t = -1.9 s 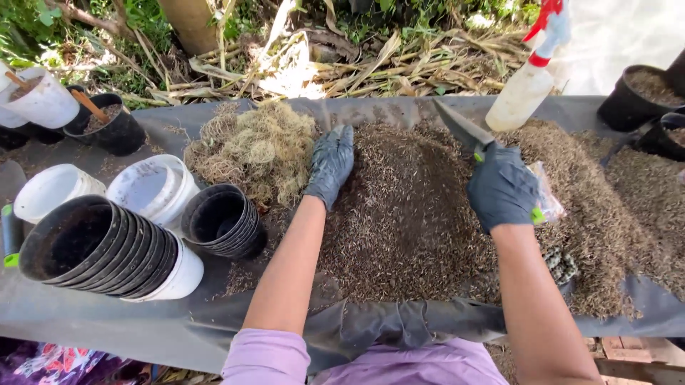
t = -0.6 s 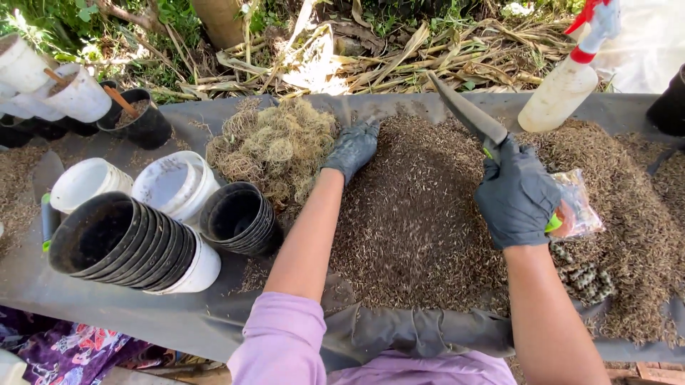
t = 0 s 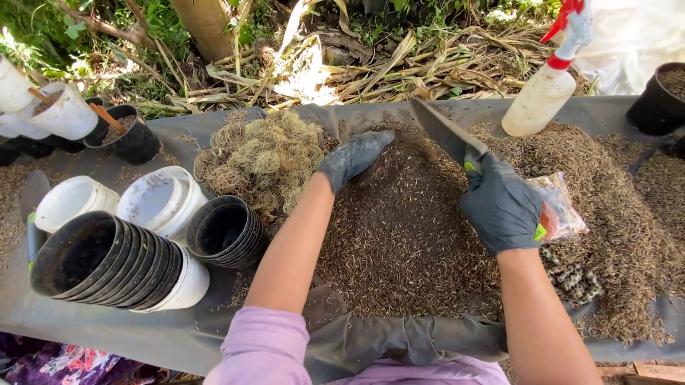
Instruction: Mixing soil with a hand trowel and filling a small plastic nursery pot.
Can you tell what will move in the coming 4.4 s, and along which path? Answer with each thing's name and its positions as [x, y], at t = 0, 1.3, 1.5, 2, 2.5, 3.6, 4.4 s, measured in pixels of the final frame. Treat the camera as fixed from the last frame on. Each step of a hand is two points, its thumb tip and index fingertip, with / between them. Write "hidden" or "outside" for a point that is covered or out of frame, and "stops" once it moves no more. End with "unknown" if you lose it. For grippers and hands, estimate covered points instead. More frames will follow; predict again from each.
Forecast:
hand trowel with green and grey handle: [469, 149] [425, 119] [445, 117] [449, 130] [448, 139] [389, 288] [470, 235]
left hand: [383, 143]/[385, 138] [346, 161]/[323, 149] [340, 162]/[322, 151] [329, 166]/[316, 146] [343, 157]/[351, 149] [303, 150]/[315, 136] [318, 157]/[335, 148]
right hand: [471, 169]/[480, 169] [459, 138]/[447, 136] [489, 134]/[475, 130] [460, 146]/[469, 138] [471, 172]/[470, 162] [417, 295]/[425, 287] [478, 254]/[486, 236]

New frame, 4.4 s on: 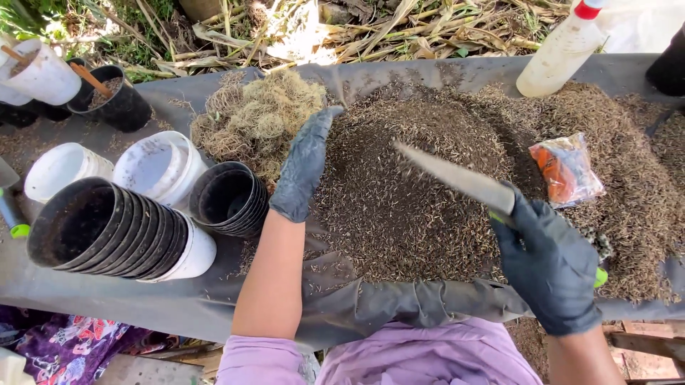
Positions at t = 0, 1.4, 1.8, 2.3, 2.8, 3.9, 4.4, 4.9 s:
hand trowel with green and grey handle: [495, 196] [485, 176] [544, 184] [542, 156] [445, 162] [442, 177] [449, 178] [492, 184]
left hand: [327, 116]/[344, 106] [397, 134]/[361, 115] [369, 132]/[335, 121] [376, 132]/[340, 117] [385, 127]/[340, 111] [372, 134]/[341, 118] [354, 133]/[327, 123] [367, 141]/[347, 123]
right hand: [496, 217]/[505, 198] [485, 205]/[503, 185] [531, 219]/[556, 194] [524, 192]/[542, 181] [463, 181]/[465, 151] [380, 113]/[378, 93] [453, 204]/[474, 204] [507, 211]/[513, 179]

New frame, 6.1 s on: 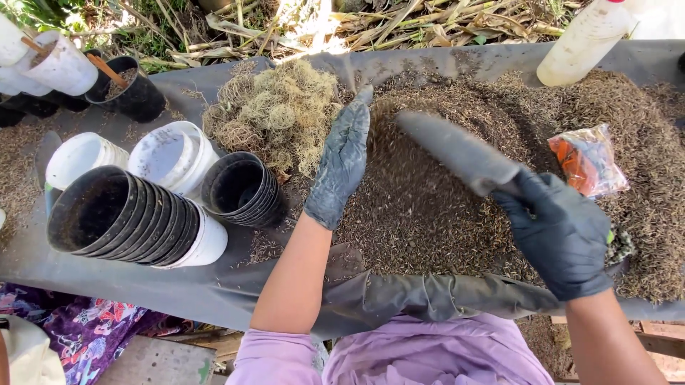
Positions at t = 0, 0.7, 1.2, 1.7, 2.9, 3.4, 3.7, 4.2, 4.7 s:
hand trowel with green and grey handle: [492, 174] [455, 238] [510, 157] [551, 201] [432, 72] [458, 74] [519, 83] [484, 159] [515, 155]
left hand: [363, 113]/[370, 87] [382, 125]/[399, 105] [351, 110]/[361, 102] [390, 134]/[362, 117] [366, 125]/[347, 111] [369, 115]/[368, 91] [363, 120]/[368, 97] [378, 125]/[384, 106] [401, 176]/[383, 126]
right hand: [496, 194]/[505, 175] [496, 249]/[463, 219] [519, 180]/[535, 153] [535, 244]/[530, 249] [463, 79]/[448, 69] [497, 94]/[466, 80] [536, 105]/[538, 88] [503, 191]/[508, 170] [528, 170]/[530, 166]

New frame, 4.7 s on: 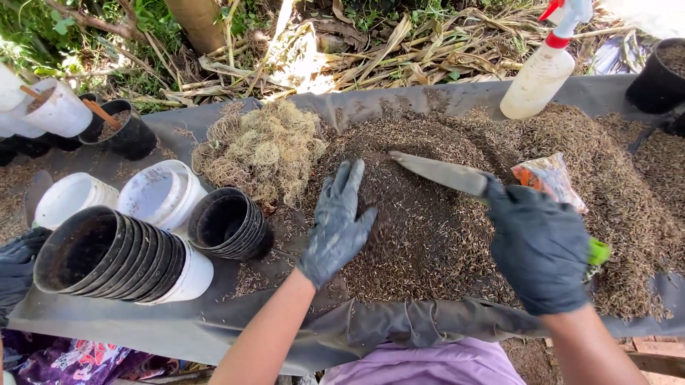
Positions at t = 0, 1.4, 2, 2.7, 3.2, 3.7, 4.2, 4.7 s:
hand trowel with green and grey handle: [476, 183] [484, 179] [439, 196] [490, 285] [450, 242] [525, 193] [459, 182] [534, 269]
left hand: [377, 205]/[359, 159] [394, 276]/[359, 224] [402, 258]/[362, 205] [347, 260]/[323, 226] [355, 239]/[344, 202] [353, 214]/[320, 181] [394, 173]/[370, 153] [362, 258]/[356, 230]
right hand: [490, 196]/[494, 192] [512, 203]/[496, 176] [462, 229]/[456, 205] [528, 306]/[502, 277] [474, 253]/[458, 230] [540, 226]/[530, 173] [470, 205]/[492, 192] [577, 303]/[540, 250]

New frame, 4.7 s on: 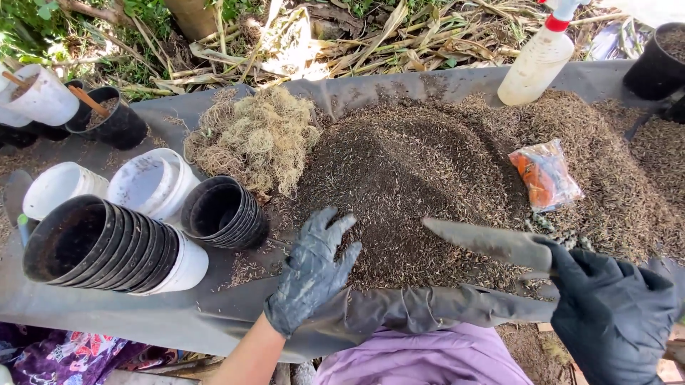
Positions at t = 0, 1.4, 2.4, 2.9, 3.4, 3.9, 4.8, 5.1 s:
hand trowel with green and grey handle: [530, 252] [467, 239] [548, 248] [495, 206] [506, 192] [482, 198] [494, 188] [501, 134]
left hand: [359, 243]/[352, 215] [359, 239]/[361, 213] [365, 255]/[337, 217] [368, 257]/[335, 220] [369, 255]/[336, 218] [368, 255]/[336, 219] [358, 249]/[357, 229] [358, 251]/[354, 230]
right hand: [571, 285]/[536, 234] [491, 264]/[466, 222] [533, 292]/[563, 261] [486, 244]/[507, 211] [493, 224]/[502, 208] [472, 237]/[485, 202] [479, 210]/[481, 202] [493, 174]/[502, 145]

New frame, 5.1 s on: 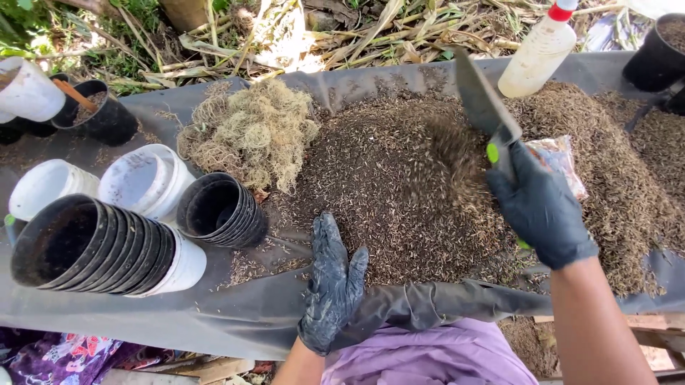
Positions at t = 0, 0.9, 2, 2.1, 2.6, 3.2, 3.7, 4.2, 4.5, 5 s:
hand trowel with green and grey handle: [503, 128] [454, 124] [507, 278] [491, 267] [472, 175] [534, 175] [484, 193] [432, 255] [414, 240] [476, 94]
left hand: [358, 249]/[355, 228] [355, 251]/[352, 233] [382, 276]/[344, 236] [389, 267]/[362, 232] [344, 168]/[337, 137] [355, 165]/[334, 133] [370, 162]/[347, 141] [344, 140]/[326, 129] [364, 109]/[362, 119] [360, 117]/[345, 110]
right hand: [495, 169]/[504, 139] [463, 165]/[458, 127] [537, 300]/[509, 265] [507, 293]/[493, 252] [489, 192]/[488, 172] [539, 213]/[545, 180] [488, 239]/[496, 199] [467, 275]/[444, 248] [443, 266]/[441, 248] [473, 117]/[480, 113]

